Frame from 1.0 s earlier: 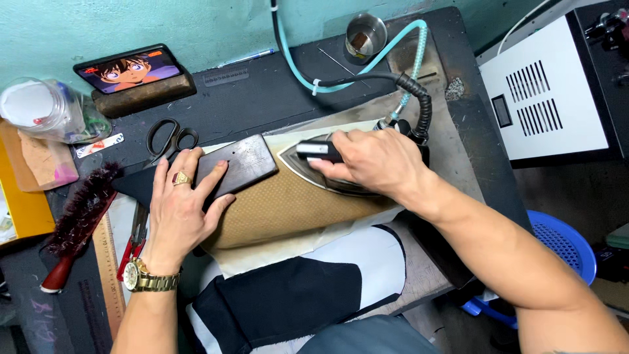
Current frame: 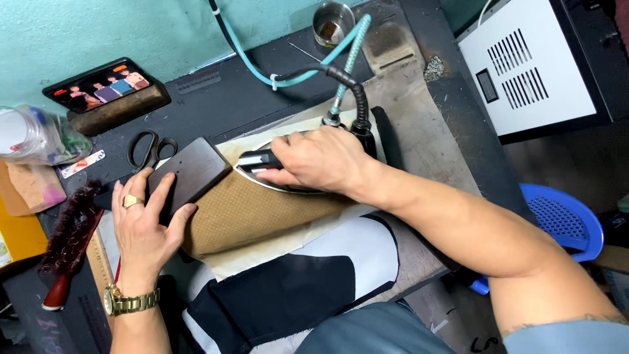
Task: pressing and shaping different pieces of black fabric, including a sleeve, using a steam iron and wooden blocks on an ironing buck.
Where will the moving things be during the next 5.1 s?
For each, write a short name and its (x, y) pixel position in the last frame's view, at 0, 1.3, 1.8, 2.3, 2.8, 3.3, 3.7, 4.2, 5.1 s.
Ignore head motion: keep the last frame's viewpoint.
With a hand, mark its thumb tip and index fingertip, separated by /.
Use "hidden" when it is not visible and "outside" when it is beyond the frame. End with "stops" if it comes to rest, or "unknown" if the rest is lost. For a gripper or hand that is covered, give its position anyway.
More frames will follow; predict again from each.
steam iron: (303, 167) (339, 148) (354, 144) (358, 151) (351, 192) (367, 189) (376, 179) (386, 175) (376, 157)
dark gray-brown wooden block: (185, 179) (216, 169) (213, 176) stops
dark brown wooden block: (429, 239) (429, 239) (445, 240) (453, 255) (274, 244) (247, 250) (262, 249) (291, 236) (291, 224)
left hand: (191, 204)/(171, 177) (257, 189)/(254, 175) (430, 254)/(449, 226) (441, 275)/(455, 247) (284, 276)/(266, 252) (248, 275)/(245, 239) (268, 266)/(249, 233) (315, 252)/(280, 226) (321, 236)/(284, 214)
right hand: (259, 177)/(295, 152) (302, 138)/(332, 119) (306, 128)/(332, 113) (312, 156)/(337, 127) (303, 154)/(318, 154) (340, 136)/(362, 137) (356, 122)/(376, 117) (349, 127)/(364, 126) (339, 104)/(358, 89)

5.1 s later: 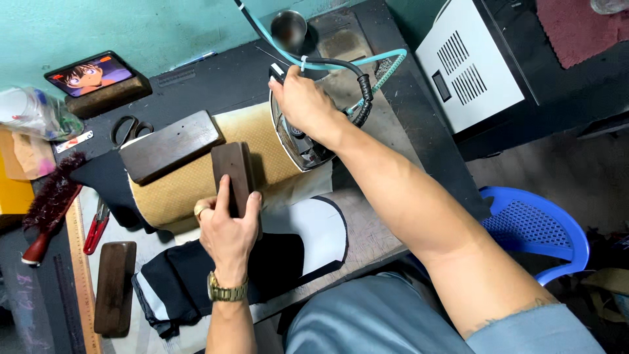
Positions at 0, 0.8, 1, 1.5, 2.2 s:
steam iron: (305, 128) (361, 109) (392, 116) (394, 136) (374, 138)
dark gray-brown wooden block: (170, 147) (170, 147) (170, 147) (170, 146) (230, 130)
dark brown wooden block: (234, 189) (283, 131) (295, 129) stops
left hand: (256, 197)/(224, 176) (310, 136)/(275, 119) (322, 133)/(288, 117) (223, 154)/(208, 122) (240, 148)/(243, 123)
right hand: (272, 82)/(296, 74) (332, 69)/(343, 68) (371, 84)/(377, 95) (376, 115)/(391, 102) (277, 118)/(279, 108)

